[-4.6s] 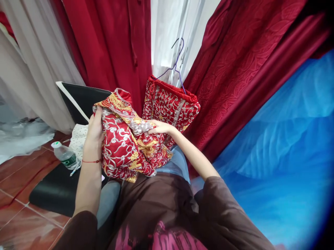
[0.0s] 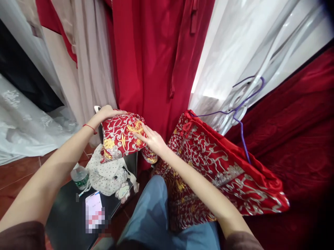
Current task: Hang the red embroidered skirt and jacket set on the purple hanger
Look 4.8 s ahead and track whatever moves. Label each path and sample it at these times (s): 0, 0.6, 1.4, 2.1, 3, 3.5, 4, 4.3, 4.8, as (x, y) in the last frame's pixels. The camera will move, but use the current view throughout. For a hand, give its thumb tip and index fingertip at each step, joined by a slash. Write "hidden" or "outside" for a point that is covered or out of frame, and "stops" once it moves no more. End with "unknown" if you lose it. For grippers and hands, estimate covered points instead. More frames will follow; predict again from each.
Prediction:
red embroidered skirt: (219, 170) (219, 170) (219, 170) (204, 171) (224, 174) (221, 169) (221, 169) (218, 169) (211, 168)
purple wire hanger: (235, 111) (235, 111) (235, 111) (235, 111) (241, 114) stops
left hand: (126, 114)/(115, 115) (105, 118)/(100, 118) (171, 119)/(169, 109) (191, 125)/(183, 122) (187, 133)/(184, 136) (192, 137)/(186, 135) (190, 136)/(185, 135) stops
right hand: (147, 137)/(134, 132) (143, 139)/(132, 126) (187, 155)/(187, 140) (254, 167)/(258, 148) (190, 151)/(192, 150) (204, 159)/(196, 159) (190, 155)/(191, 153) (195, 160)/(196, 161) (243, 179)/(245, 182)

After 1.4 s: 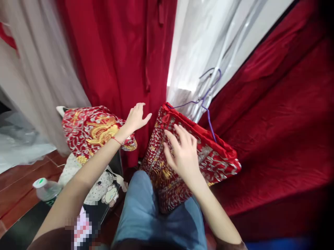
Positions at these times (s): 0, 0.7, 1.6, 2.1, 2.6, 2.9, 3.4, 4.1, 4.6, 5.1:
red embroidered skirt: (190, 156) (182, 157) (197, 155) (194, 152) (194, 152) (193, 152) (188, 153) (191, 150) (190, 150) (196, 148)
left hand: (149, 114)/(146, 104) (168, 118)/(160, 115) (165, 125)/(163, 128) (170, 128)/(164, 127) (168, 127)/(164, 128) (168, 128)/(164, 128) (167, 127)/(164, 128) (166, 128)/(164, 130) (167, 129)/(165, 129) (169, 133)/(165, 129)
right hand: (167, 145)/(165, 132) (219, 145)/(220, 130) (169, 142)/(171, 140) (182, 146)/(175, 147) (170, 145)/(171, 143) (174, 148)/(176, 149) (212, 156)/(214, 158) (162, 147)/(162, 142) (156, 174)/(155, 176) (173, 145)/(171, 137)

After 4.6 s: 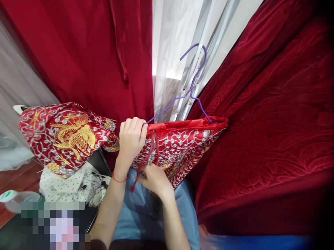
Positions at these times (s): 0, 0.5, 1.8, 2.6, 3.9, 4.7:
left hand: (146, 125)/(146, 125) (150, 130)/(146, 125) (150, 136)/(145, 124) (148, 133)/(148, 128) (145, 122)/(146, 125) (148, 126)/(146, 129)
right hand: (140, 175)/(140, 177) (155, 144)/(153, 133) (208, 170)/(208, 162) (152, 135)/(154, 140) (149, 161)/(150, 170) (156, 172)/(157, 160)

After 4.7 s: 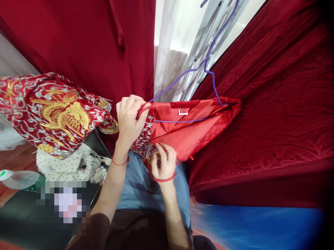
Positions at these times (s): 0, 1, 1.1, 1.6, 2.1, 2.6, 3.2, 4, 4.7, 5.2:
red embroidered skirt: (180, 132) (169, 133) (168, 133) (167, 133) (165, 142) (163, 149) (155, 166) (148, 177) (156, 175) (151, 169)
purple wire hanger: (205, 63) (202, 63) (201, 63) (202, 62) (196, 59) (197, 58) (195, 61) stops
left hand: (149, 106)/(147, 109) (124, 95)/(127, 99) (122, 94)/(125, 100) (119, 100)/(121, 102) (126, 110)/(127, 108) (130, 118)/(133, 118) (110, 120)/(114, 121) (106, 130)/(111, 128) (124, 227)/(141, 151) (122, 147)/(118, 147)
right hand: (156, 155)/(158, 143) (200, 107)/(213, 88) (202, 108)/(210, 92) (204, 109)/(209, 99) (197, 112)/(197, 110) (201, 141)/(216, 129) (196, 176)/(191, 163) (177, 194)/(179, 186) (187, 121)/(186, 128) (182, 122)/(181, 126)

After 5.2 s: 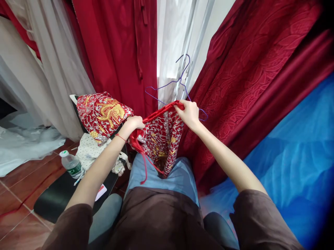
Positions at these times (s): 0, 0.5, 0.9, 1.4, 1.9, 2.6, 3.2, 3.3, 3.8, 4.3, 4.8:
red embroidered skirt: (162, 138) (162, 127) (157, 105) (138, 103) (110, 117) (116, 121) (113, 122) (109, 123) (108, 110) (153, 131) (156, 137)
left hand: (143, 127)/(142, 125) (157, 87)/(158, 85) (144, 63)/(145, 60) (114, 65)/(113, 64) (56, 111)/(57, 112) (94, 139)/(95, 137) (85, 139)/(89, 137) unknown
right hand: (176, 105)/(176, 109) (171, 112)/(180, 94) (147, 115)/(159, 110) unknown

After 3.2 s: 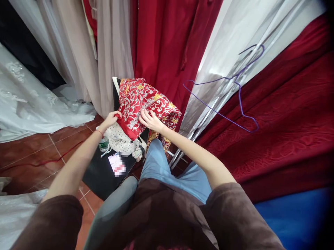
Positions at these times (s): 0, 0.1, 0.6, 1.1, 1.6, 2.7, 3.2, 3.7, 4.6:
red embroidered skirt: (146, 110) (145, 110) (150, 97) (185, 128) (186, 135) (191, 140) (189, 144) (190, 136) (191, 128)
right hand: (146, 123)/(137, 118) (144, 124)/(133, 117) (144, 121)/(136, 106) (196, 133)/(191, 122) (216, 131)/(208, 128) (226, 128)/(224, 129) (232, 134)/(231, 135) (235, 135)/(238, 136) (238, 136)/(238, 135)

